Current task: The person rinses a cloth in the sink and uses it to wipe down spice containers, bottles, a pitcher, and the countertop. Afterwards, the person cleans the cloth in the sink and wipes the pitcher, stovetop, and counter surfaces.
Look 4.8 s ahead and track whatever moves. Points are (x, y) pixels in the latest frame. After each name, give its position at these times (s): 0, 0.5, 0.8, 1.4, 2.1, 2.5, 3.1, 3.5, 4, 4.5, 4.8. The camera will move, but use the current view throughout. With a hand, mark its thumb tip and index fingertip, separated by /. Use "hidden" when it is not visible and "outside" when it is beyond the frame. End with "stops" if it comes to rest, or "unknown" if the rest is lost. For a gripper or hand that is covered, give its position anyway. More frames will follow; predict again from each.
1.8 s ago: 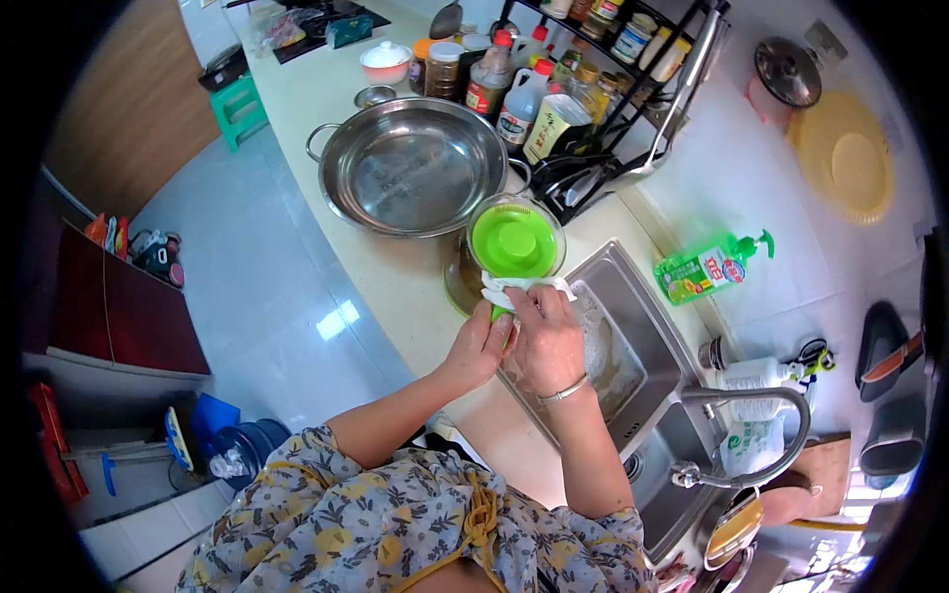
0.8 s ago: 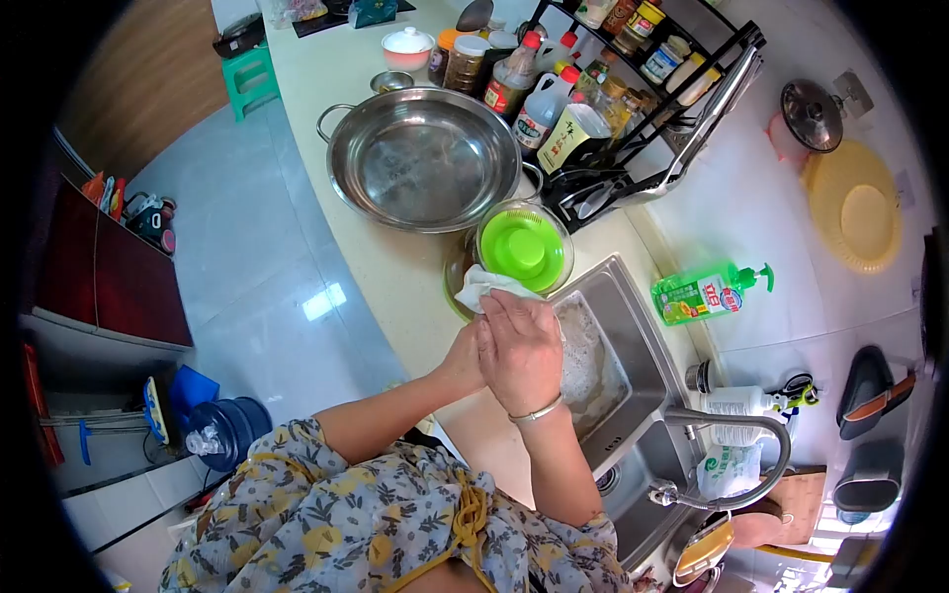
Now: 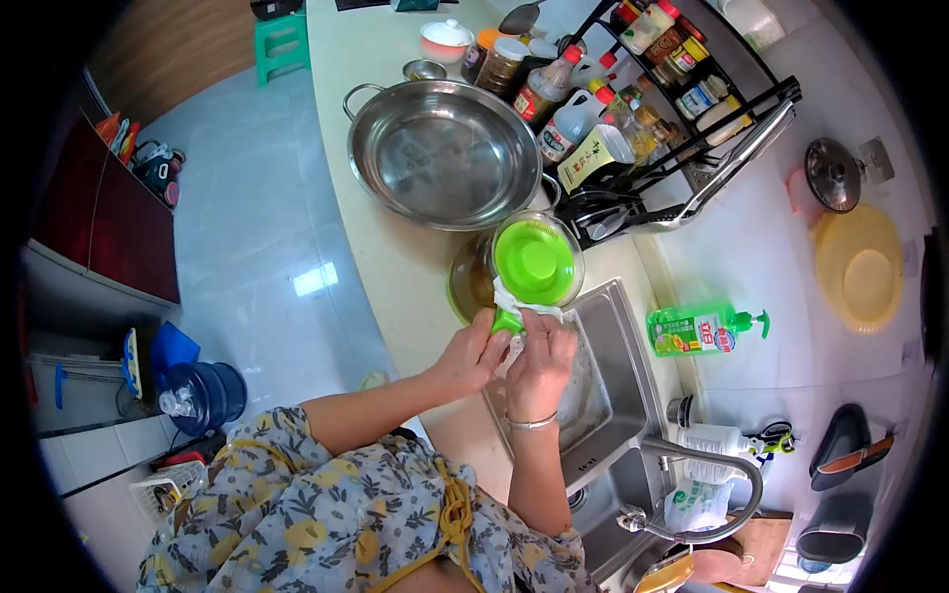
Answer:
glass oil pitcher with green lid: (522, 268) (521, 271) (521, 271) (521, 269) (510, 264) (509, 267) (478, 272) (518, 261) (516, 274) stops
white wiping cloth: (519, 307) (534, 315) (538, 336) (524, 313) (537, 289) (533, 227) (492, 261) (503, 291) (538, 324) (572, 254) (580, 249)
left hand: (505, 332)/(498, 328) (506, 333)/(496, 332) (503, 332)/(493, 334) (496, 333)/(492, 325) (503, 302)/(483, 322) (506, 302)/(484, 320) (505, 308)/(484, 318) (509, 336)/(495, 313) (489, 338)/(484, 312) (485, 335)/(479, 310) (484, 335)/(475, 310)
right hand: (526, 338)/(527, 310) (530, 346)/(522, 316) (554, 346)/(556, 327) (514, 340)/(515, 322) (555, 282)/(554, 278) (543, 227)/(542, 221) (495, 262)/(494, 246) (503, 301)/(506, 288) (548, 320)/(558, 307) (572, 256)/(569, 239) (577, 247)/(574, 239)

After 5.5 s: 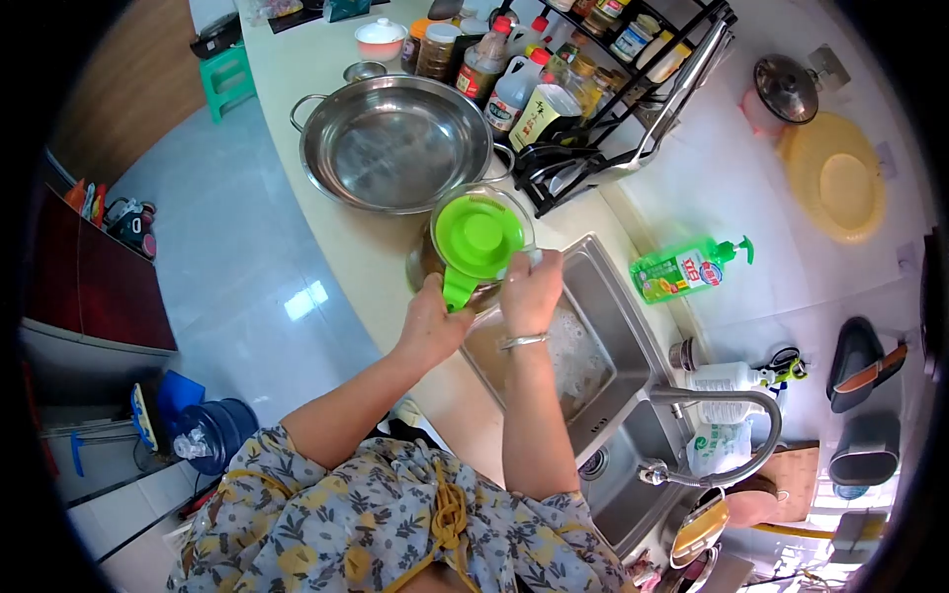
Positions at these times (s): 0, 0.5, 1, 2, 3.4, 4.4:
glass oil pitcher with green lid: (473, 246) (456, 260) (438, 263) (429, 267) (440, 271) (448, 279)
white wiping cloth: (531, 259) (499, 286) (505, 255) (420, 203) (480, 308) (451, 372)
left hand: (467, 309)/(449, 289) (449, 329)/(434, 309) (411, 330)/(409, 300) (389, 329)/(395, 296) (425, 345)/(418, 314) (418, 317)/(461, 321)
right hand: (521, 255)/(533, 256) (503, 280)/(518, 274) (502, 249)/(507, 230) (424, 219)/(408, 204) (496, 292)/(489, 279) (435, 392)/(443, 390)

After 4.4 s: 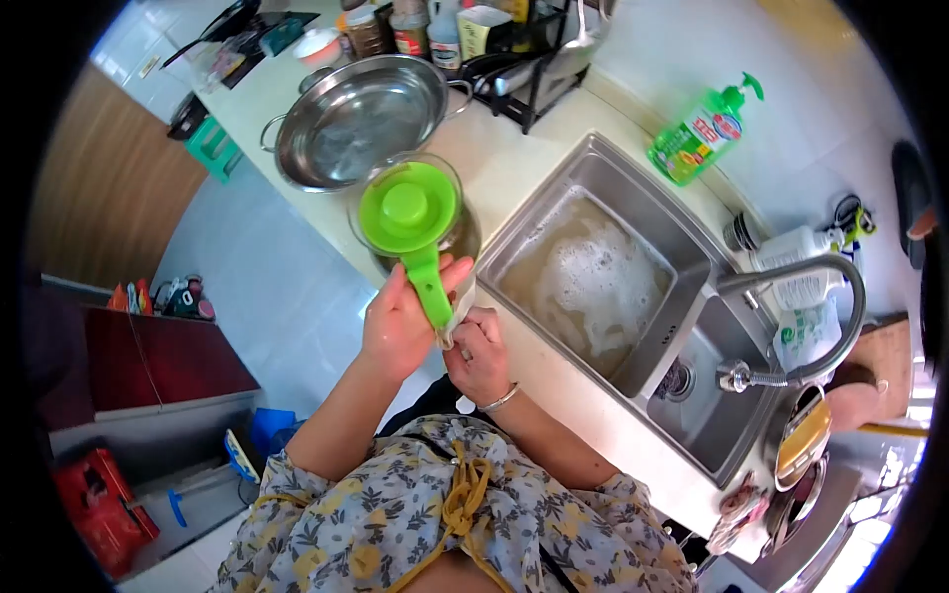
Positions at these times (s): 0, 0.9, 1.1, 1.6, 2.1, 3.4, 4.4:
glass oil pitcher with green lid: (412, 216) (419, 220) (413, 229) (418, 230) (373, 215) (171, 139) (226, 42)
white wiping cloth: (458, 311) (476, 210) (481, 232) (466, 214) (452, 199) (259, 182) hidden
left hand: (395, 264)/(444, 254) (392, 265)/(422, 285) (380, 272)/(406, 294) (379, 277)/(402, 297) (311, 279)/(342, 304) (156, 169)/(161, 180) (215, 57)/(215, 66)
right hand: (449, 338)/(453, 333) (482, 224)/(485, 217) (485, 248)/(484, 241) (458, 348)/(445, 333) (427, 244)/(422, 214) (263, 195)/(261, 179) (267, 90)/(269, 80)

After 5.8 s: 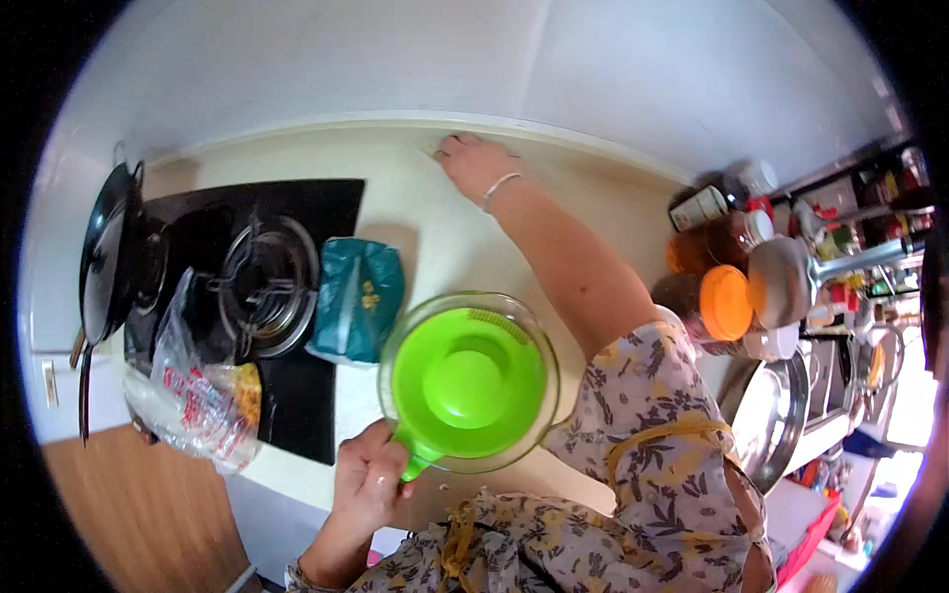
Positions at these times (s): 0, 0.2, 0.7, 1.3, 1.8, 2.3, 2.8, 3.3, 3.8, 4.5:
glass oil pitcher with green lid: (467, 382) (473, 357) (528, 230) (611, 192) (653, 219) stops
white wiping cloth: (436, 151) (513, 155) (526, 212) (543, 292) (525, 303) (565, 219) (597, 151) (479, 116) (465, 155) (447, 213)
teal tissue pack: (357, 299) (357, 299) (357, 299) (357, 299) (357, 299) (357, 299) (368, 287) (376, 288) (368, 300) (326, 341)
left hand: (396, 441)/(417, 451) (402, 415)/(426, 423) (470, 270)/(469, 309) (583, 176)/(563, 210) (633, 202)/(608, 230) (607, 191)/(581, 175) (385, 333)/(347, 280) (386, 336)/(367, 293) (383, 340)/(367, 308) (316, 394)/(309, 368)
right hand: (452, 167)/(455, 165) (521, 174)/(519, 169) (604, 243)/(604, 238) (525, 336)/(533, 316) (509, 332)/(512, 318) (484, 229)/(489, 225) (556, 136)/(560, 147) (461, 130)/(460, 120) (301, 131)/(300, 129) (451, 235)/(439, 224)

